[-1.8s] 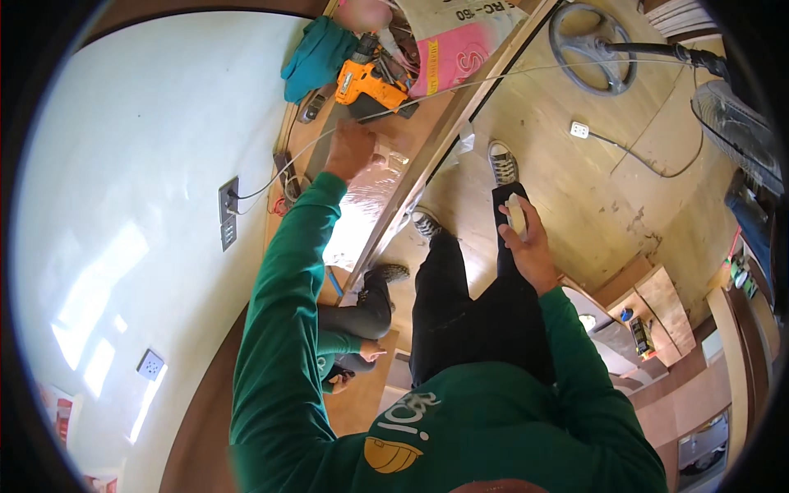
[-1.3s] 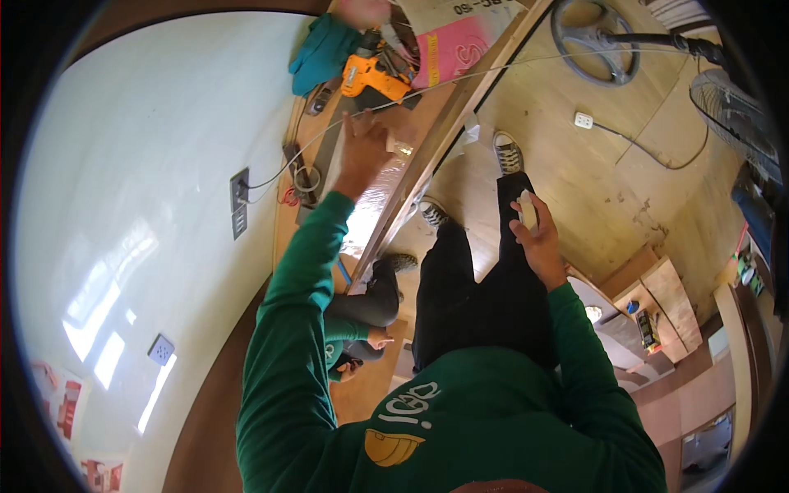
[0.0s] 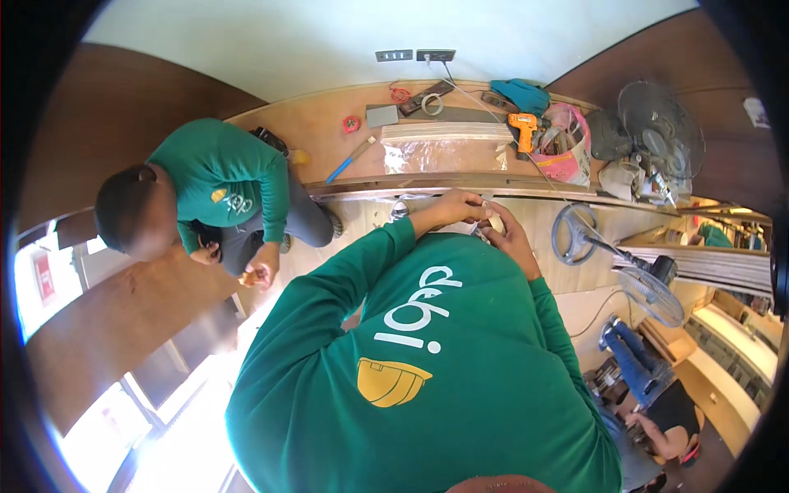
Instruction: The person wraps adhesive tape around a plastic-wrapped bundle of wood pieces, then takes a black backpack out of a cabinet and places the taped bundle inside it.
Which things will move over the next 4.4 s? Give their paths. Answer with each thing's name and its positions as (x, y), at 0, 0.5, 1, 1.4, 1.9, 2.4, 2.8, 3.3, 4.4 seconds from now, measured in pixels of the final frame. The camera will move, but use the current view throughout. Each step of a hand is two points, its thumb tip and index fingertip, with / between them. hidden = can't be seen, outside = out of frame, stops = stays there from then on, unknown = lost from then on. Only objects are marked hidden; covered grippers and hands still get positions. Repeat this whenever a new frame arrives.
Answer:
roll of cream masking tape: (494, 221) (491, 224) (497, 236) (493, 228) (486, 224) (493, 227) (480, 242) (487, 247) (487, 188)
left hand: (489, 214)/(488, 214) (488, 213)/(483, 218) (494, 223)/(492, 224) (489, 211)/(488, 212) (480, 207)/(479, 209) (482, 206)/(481, 209) (459, 188)/(457, 192) (439, 156)/(436, 160) (466, 117)/(465, 118)
right hand: (487, 229)/(487, 203) (482, 235)/(486, 211) (492, 244)/(504, 229) (491, 235)/(498, 222) (485, 230)/(487, 221) (491, 231)/(493, 227) (475, 240)/(476, 246) (484, 246)/(485, 243) (489, 165)/(481, 171)

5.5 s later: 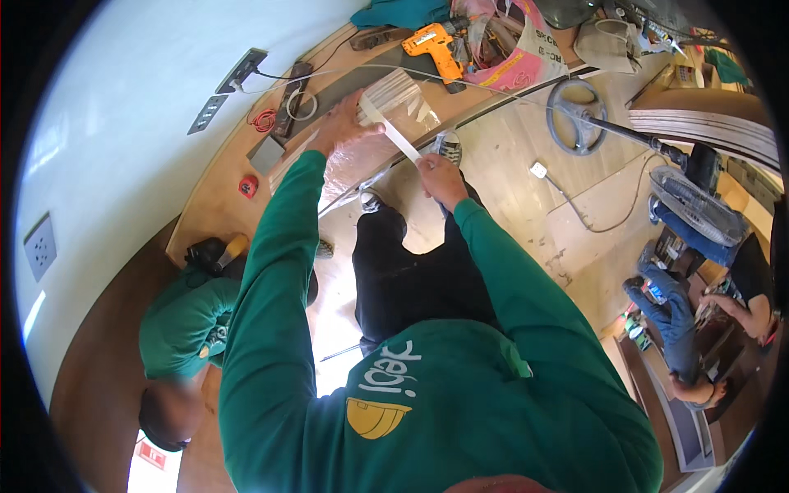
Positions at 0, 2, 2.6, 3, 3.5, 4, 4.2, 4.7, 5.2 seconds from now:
roll of cream masking tape: (425, 175) (388, 151) (392, 152) (403, 147) (418, 155) (422, 163) (418, 159) hidden hidden
plastic-wrapped bundle of wood pieces: (357, 138) (346, 121) (345, 124) (344, 129) (355, 145) (362, 158) stops
left hand: (383, 132)/(358, 90) (354, 147)/(351, 85) (359, 144)/(342, 86) (264, 189)/(267, 183) (285, 190)/(278, 193) (310, 203)/(282, 215) (392, 172)/(347, 131) (389, 161)/(360, 114) (381, 160)/(352, 110)
right hand: (419, 160)/(420, 167) (389, 134)/(397, 139) (389, 132)/(391, 140) (397, 135)/(444, 118) (408, 135)/(444, 111) (409, 141)/(444, 114) (406, 137)/(440, 110) (414, 160)/(424, 173) (419, 161)/(426, 168)

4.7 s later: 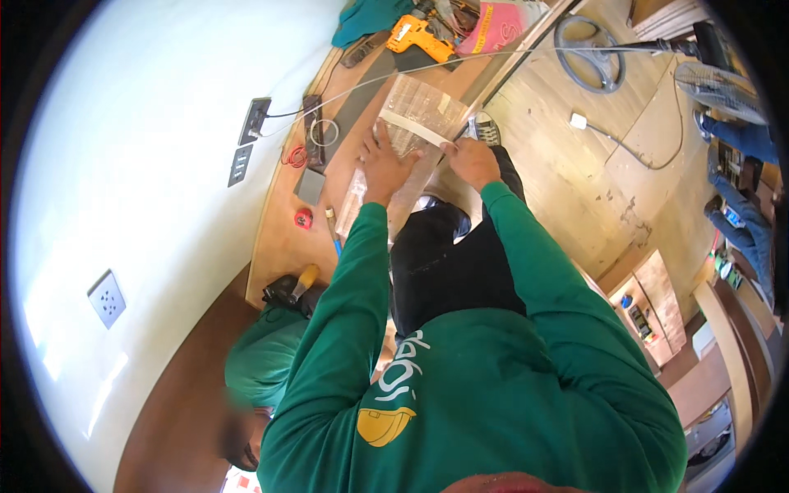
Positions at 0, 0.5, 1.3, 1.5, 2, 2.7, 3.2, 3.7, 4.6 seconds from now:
plastic-wrapped bundle of wood pieces: (399, 154) (394, 157) (360, 155) (343, 150) (346, 150) (348, 146) (352, 142) (356, 143) (353, 135)
left hand: (421, 154)/(377, 121) (413, 155)/(368, 120) (376, 145)/(343, 111) (354, 119)/(334, 108) (353, 105)/(339, 98) (354, 103)/(341, 88) (395, 125)/(360, 83) (405, 126)/(366, 86) (399, 124)/(367, 83)
right hand: (442, 145)/(458, 155) (449, 144)/(461, 150) (421, 140)/(418, 139) (406, 131)/(402, 133) (400, 127)/(397, 131) (403, 135)/(403, 138) (404, 123)/(397, 127) (407, 130)/(404, 132) (398, 124)/(393, 124)

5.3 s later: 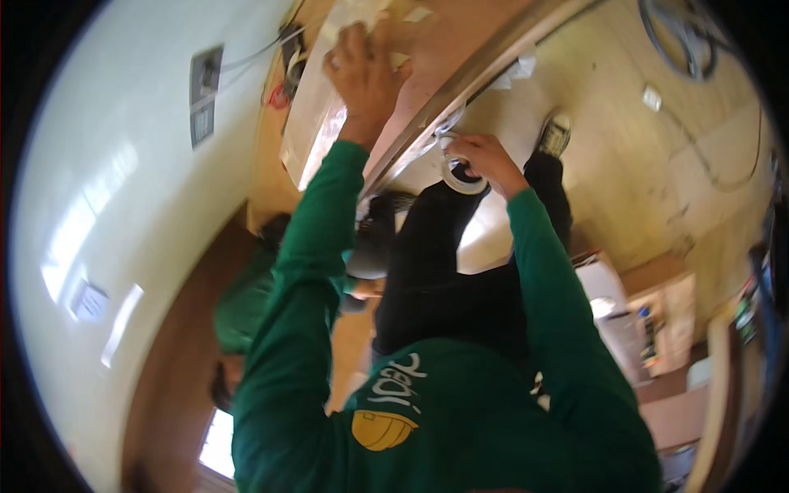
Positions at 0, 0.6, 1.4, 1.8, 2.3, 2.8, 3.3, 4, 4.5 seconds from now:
roll of cream masking tape: (464, 174) (418, 199) (387, 202) (387, 197) (396, 227) (370, 187) (368, 179) (393, 163) (398, 134)
left hand: (410, 64)/(376, 18) (414, 192)/(407, 159) (339, 173)/(352, 157) (379, 185)/(391, 176) (282, 133)/(291, 126) (305, 73)/(308, 71) (318, 69)/(320, 68) (309, 80)/(290, 67) (315, 99)/(315, 86)
right hand: (452, 146)/(449, 150) (410, 170)/(398, 170) (366, 215)/(374, 167) (368, 227)/(371, 170) (374, 213)/(395, 190) (351, 170)/(360, 172) (350, 164)/(362, 166) (376, 150)/(388, 154) (385, 125)/(393, 125)

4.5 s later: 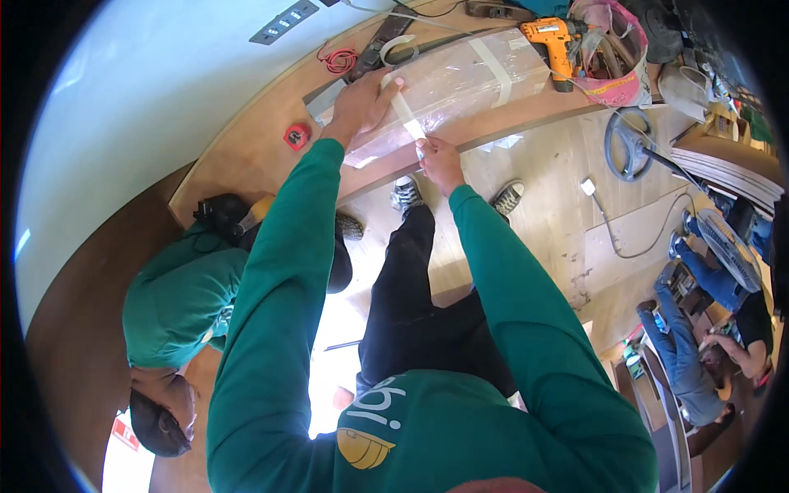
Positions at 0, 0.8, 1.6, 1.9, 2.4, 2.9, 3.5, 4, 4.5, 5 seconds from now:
roll of cream masking tape: (422, 153) (429, 169) (476, 240) (467, 263) (471, 253) (486, 195) (512, 144) (505, 160) (493, 175) (483, 175)
plastic-wrapped bundle of wood pieces: (438, 92) (437, 104) (458, 168) (433, 194) (427, 200) (521, 163) (570, 108) (569, 130) (575, 137) (577, 125)
left hand: (400, 81)/(385, 71) (355, 107)/(347, 104) (402, 235)/(378, 210) (380, 261)/(368, 244) (386, 288)/(315, 249) (452, 203)/(393, 106) (423, 98)/(567, 82) (521, 119)/(585, 53) (579, 114)/outside (589, 73)/outside
right hand: (419, 140)/(417, 143) (421, 149)/(423, 158) (468, 219)/(467, 232) (456, 241)/(455, 255) (450, 226)/(458, 240) (499, 164)/(480, 161) (526, 128)/(515, 114) (519, 144)/(528, 116) (507, 165)/(523, 133) (498, 167)/(522, 140)

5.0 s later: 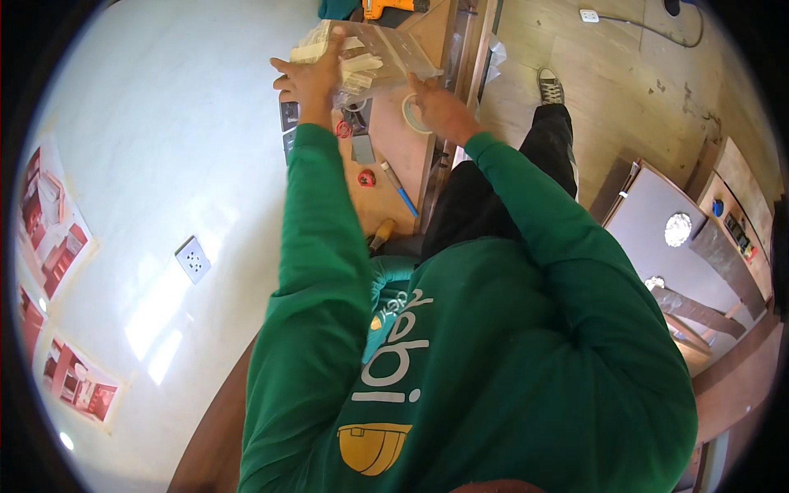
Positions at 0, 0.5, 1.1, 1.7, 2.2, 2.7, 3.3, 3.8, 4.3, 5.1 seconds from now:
roll of cream masking tape: (419, 113) (423, 102) (416, 80) (404, 116) (414, 113) (384, 131) (376, 136) (372, 132) (371, 139) (378, 135)
plastic-wrapped bundle of wood pieces: (367, 59) (372, 57) (376, 57) (386, 65) (387, 70) (381, 76) (378, 74) (375, 68) (371, 71) (371, 73)
left hand: (342, 37)/(272, 64) (358, 99)/(360, 42) (382, 62)/(338, 35) (381, 43)/(321, 46) (391, 39)/(322, 21) (370, 38)/(378, 29) (398, 88)/(418, 48) (383, 99)/(408, 48) (382, 104)/(412, 53) (374, 114)/(393, 92)
right hand: (418, 102)/(413, 74) (424, 88)/(419, 62) (417, 68)/(410, 43) (408, 103)/(406, 74) (420, 89)/(414, 85) (394, 106)/(390, 110) (386, 117)/(376, 119) (384, 110)/(375, 111) (378, 112)/(376, 116) (387, 103)/(385, 109)

